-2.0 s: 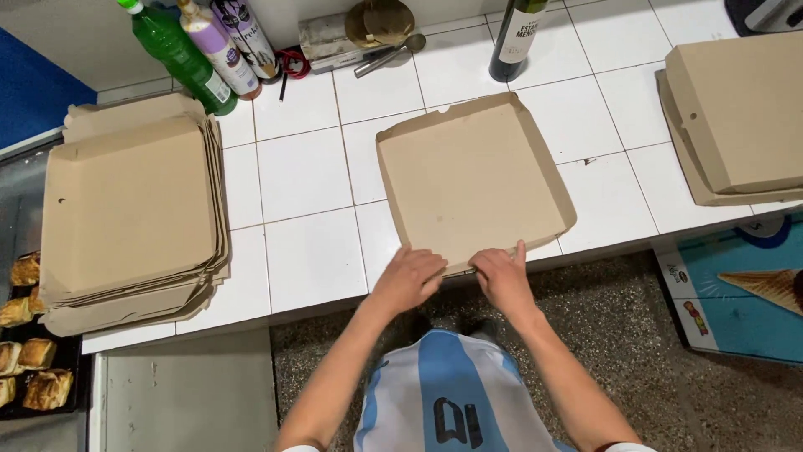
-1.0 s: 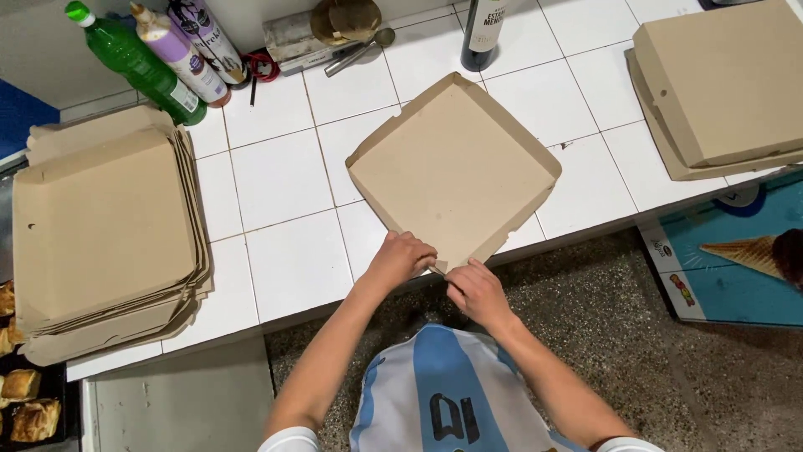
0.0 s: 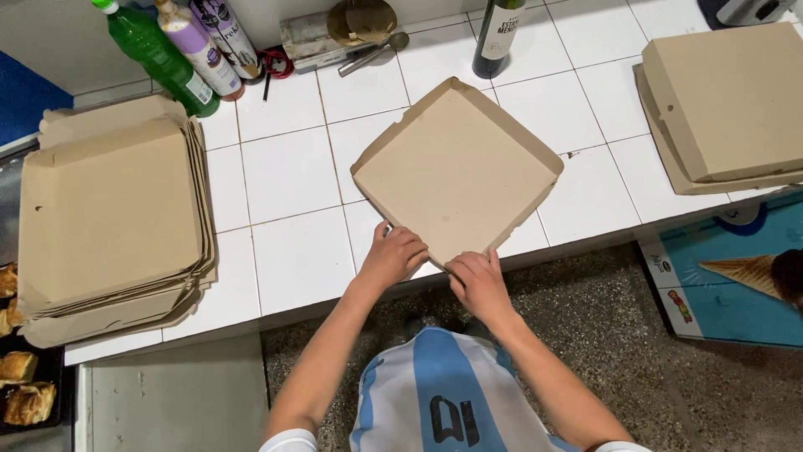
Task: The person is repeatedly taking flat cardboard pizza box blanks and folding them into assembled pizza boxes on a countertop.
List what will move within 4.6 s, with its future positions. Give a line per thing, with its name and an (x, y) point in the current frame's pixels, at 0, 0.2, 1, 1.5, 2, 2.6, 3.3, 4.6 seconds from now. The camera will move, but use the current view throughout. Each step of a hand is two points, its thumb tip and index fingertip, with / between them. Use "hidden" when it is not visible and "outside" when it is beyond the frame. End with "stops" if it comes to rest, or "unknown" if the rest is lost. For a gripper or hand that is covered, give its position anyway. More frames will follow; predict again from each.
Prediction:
brown cardboard pizza box tray: (455, 172) (440, 178) (477, 208) (651, 202) (798, 131) (778, 102) (777, 100) (776, 95)
left hand: (429, 256)/(426, 250) (443, 270)/(439, 263) (406, 240)/(396, 232) (562, 251)/(546, 231) (716, 184)/(678, 167) (703, 133)/(671, 130) (669, 171)/(653, 140) (706, 182)/(671, 147)
right hand: (452, 277)/(448, 266) (472, 277)/(468, 272) (554, 250)/(555, 240) (760, 268)/(749, 244) outside outside outside outside

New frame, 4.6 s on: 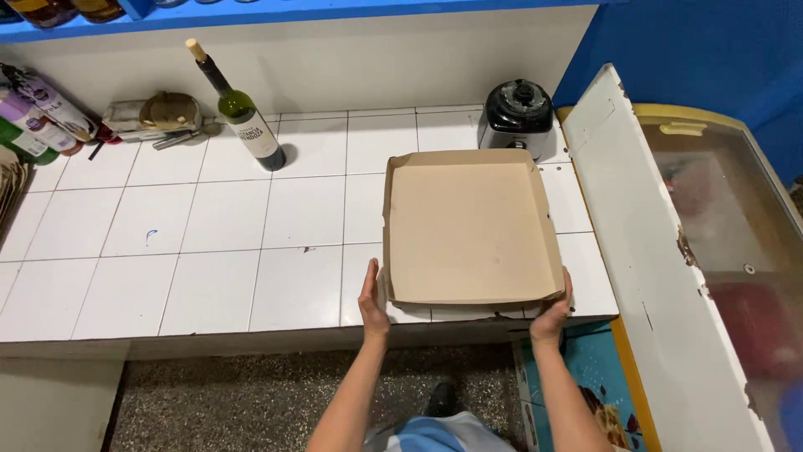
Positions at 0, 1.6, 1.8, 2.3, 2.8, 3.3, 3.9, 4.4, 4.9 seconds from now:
brown cardboard pizza box tray: (469, 229) hidden hidden hidden hidden hidden hidden hidden (205, 229)
brown cardboard pizza box tray with round hole: outside outside outside outside outside outside outside outside (103, 275)
right hand: (572, 310)/(562, 267) (14, 413)/(24, 413) outside outside outside outside outside outside (114, 338)/(142, 303)

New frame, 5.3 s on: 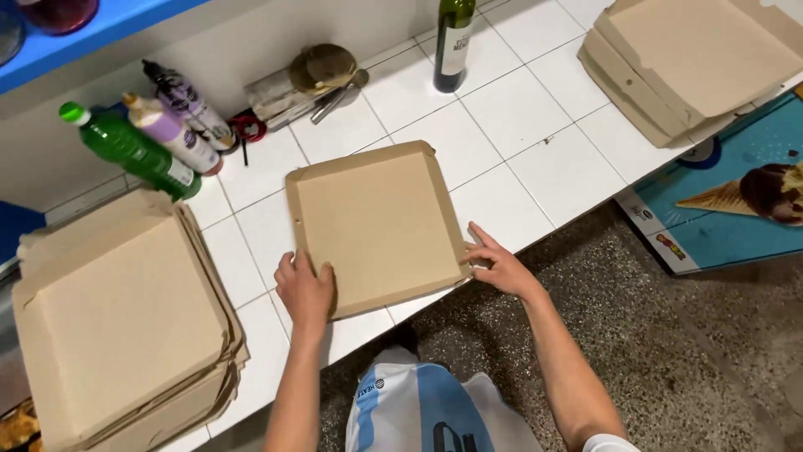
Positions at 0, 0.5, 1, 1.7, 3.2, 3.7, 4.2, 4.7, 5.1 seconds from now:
left hand: (330, 267)/(310, 251) (444, 277)/(442, 280) (460, 263)/(460, 256) (457, 268)/(455, 268) (371, 336)/(378, 315) (388, 318)/(384, 320) (401, 308)/(397, 306) stops
right hand: (474, 277)/(458, 259) (466, 266)/(463, 264) (468, 259)/(469, 257) (470, 265)/(464, 262) (467, 253)/(453, 243) (405, 330)/(403, 324) (416, 315)/(413, 311) stops

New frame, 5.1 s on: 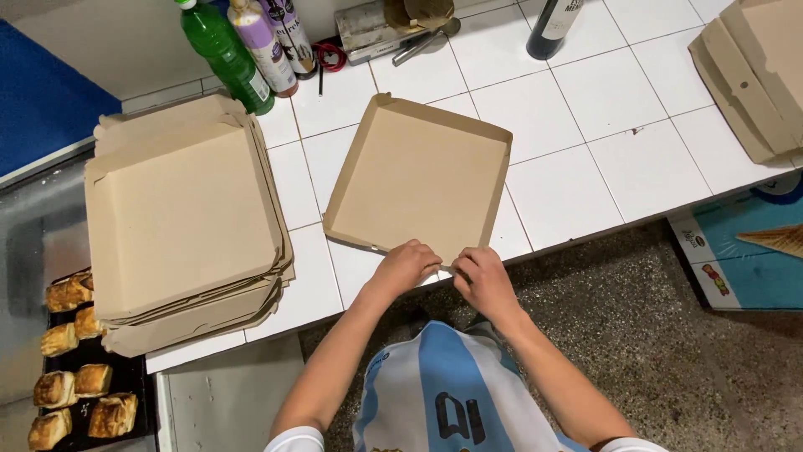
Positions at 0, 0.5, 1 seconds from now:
brown cardboard pizza box tray with round hole: (420, 182) (447, 185) (464, 183)
left hand: (440, 270)/(441, 264) (422, 266)/(424, 262) (419, 270)/(429, 259)
right hand: (458, 273)/(456, 268) (504, 260)/(502, 251) (483, 260)/(480, 255)

